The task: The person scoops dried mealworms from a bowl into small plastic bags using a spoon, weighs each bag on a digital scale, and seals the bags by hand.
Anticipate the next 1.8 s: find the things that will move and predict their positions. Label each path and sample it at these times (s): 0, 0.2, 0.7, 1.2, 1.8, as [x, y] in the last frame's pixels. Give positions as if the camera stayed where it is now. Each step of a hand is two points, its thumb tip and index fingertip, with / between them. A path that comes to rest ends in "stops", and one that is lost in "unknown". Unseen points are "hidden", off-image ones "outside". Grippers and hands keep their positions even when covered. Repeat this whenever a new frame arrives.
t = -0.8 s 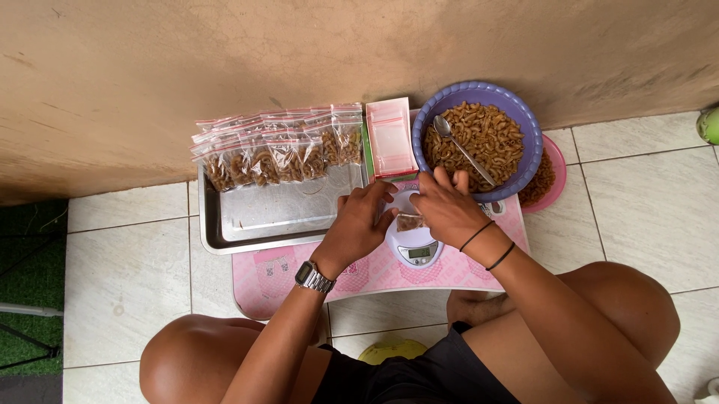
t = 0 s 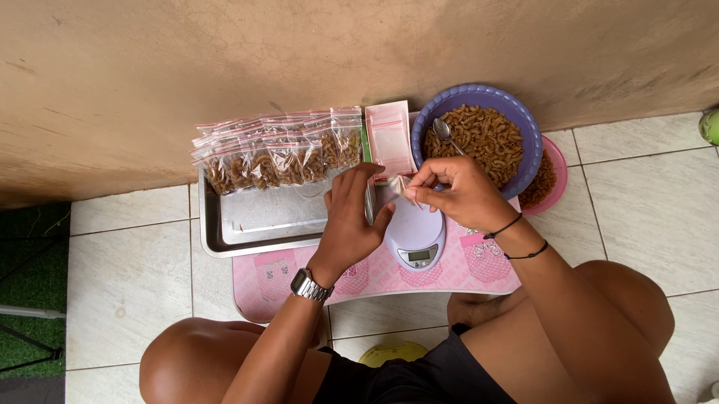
small clear zip bag with mealworms: [394, 191] [395, 198] [404, 215] [396, 210] [373, 191]
left hand: [392, 207]/[384, 171] [403, 203]/[394, 214] [395, 198]/[393, 214] [421, 237]/[410, 179] [393, 198]/[388, 192]
right hand: [413, 194]/[410, 189] [404, 208]/[407, 204] [400, 207]/[409, 209] [407, 203]/[412, 202] [480, 169]/[483, 164]

